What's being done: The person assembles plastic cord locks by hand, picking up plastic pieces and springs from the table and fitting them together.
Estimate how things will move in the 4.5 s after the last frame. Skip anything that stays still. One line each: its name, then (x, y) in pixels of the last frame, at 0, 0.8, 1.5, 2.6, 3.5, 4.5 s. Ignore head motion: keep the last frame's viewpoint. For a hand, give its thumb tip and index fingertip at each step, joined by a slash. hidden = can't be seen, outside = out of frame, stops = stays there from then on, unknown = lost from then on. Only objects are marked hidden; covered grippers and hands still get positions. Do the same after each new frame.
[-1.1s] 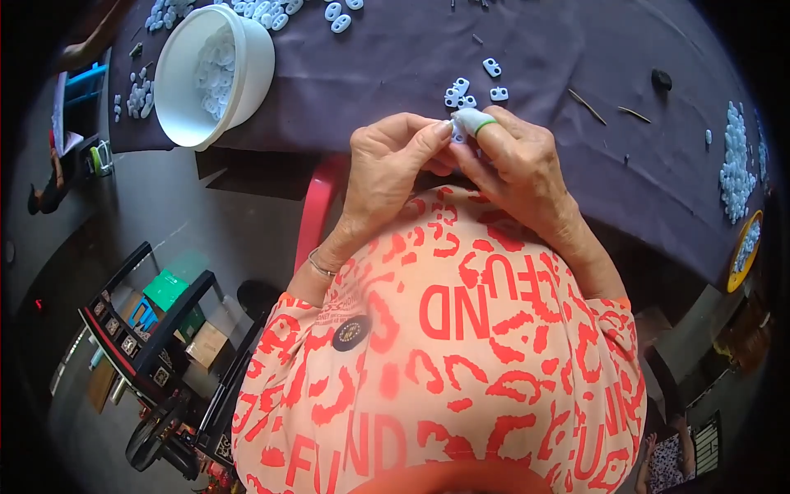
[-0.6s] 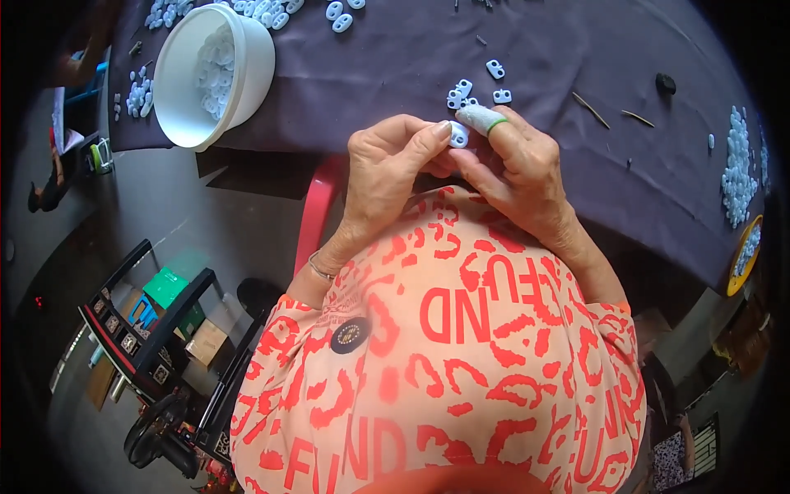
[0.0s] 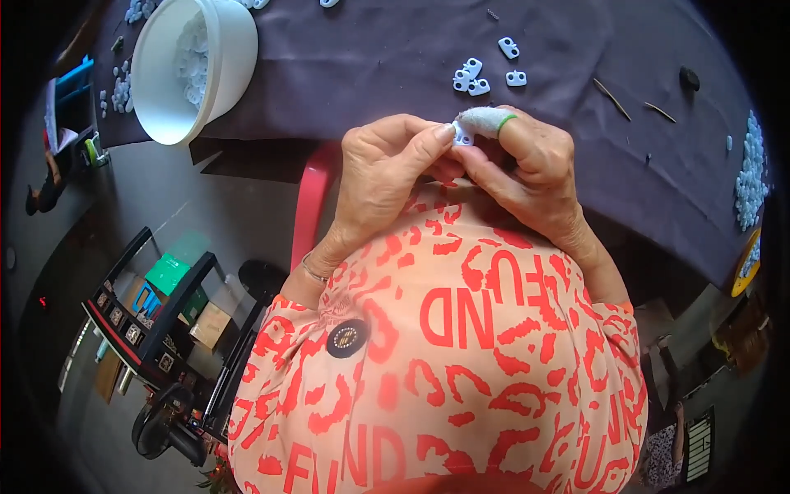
white oval cord lock with insert: (462, 133) (391, 112) hidden hidden hidden hidden
white oval two-hole cord lock shell: (328, 2) (328, 2) outside (398, 50) stops
small metal spring: (492, 15) (492, 15) (492, 15) hidden (455, 73) (438, 85)
left hand: (442, 128)/(455, 140) (357, 107)/(374, 108) (346, 8)/(329, 0) (373, 49)/(370, 32) (445, 81)/(445, 79) (425, 83)/(426, 76)
right hand: (464, 145)/(467, 122) (492, 114)/(496, 77) (544, 75)/(552, 56) (518, 38)/(526, 33) (496, 80)/(498, 66) (515, 49)/(518, 39)

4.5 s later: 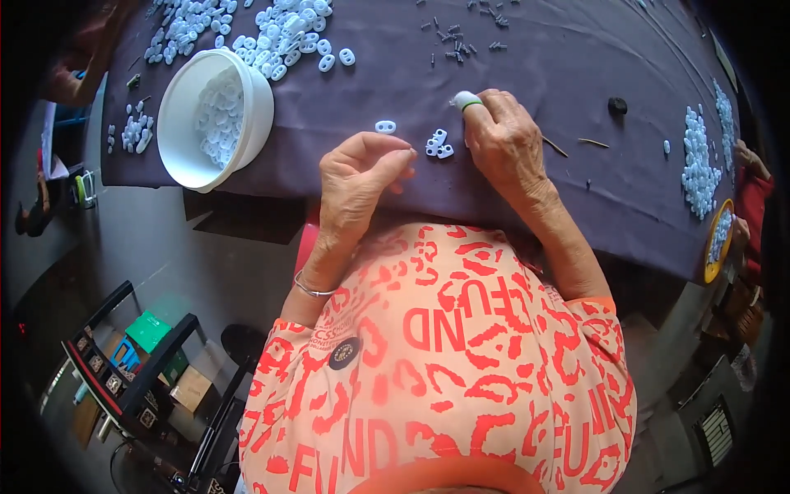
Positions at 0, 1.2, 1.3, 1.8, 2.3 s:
small metal spring: (415, 153) (414, 146) (416, 144) (427, 153) (436, 160)
small white cord lock plunger: hidden (452, 126) (452, 126) (445, 154) (446, 160)
left hand: (405, 152)/(405, 147) (403, 150)/(403, 144) (408, 150)/(405, 140) (419, 162)/(411, 142) (427, 169)/(418, 146)
right hand: (471, 118)/(472, 109) (457, 130)/(458, 114) (458, 134)/(457, 114) (454, 161)/(451, 149) (457, 164)/(450, 151)

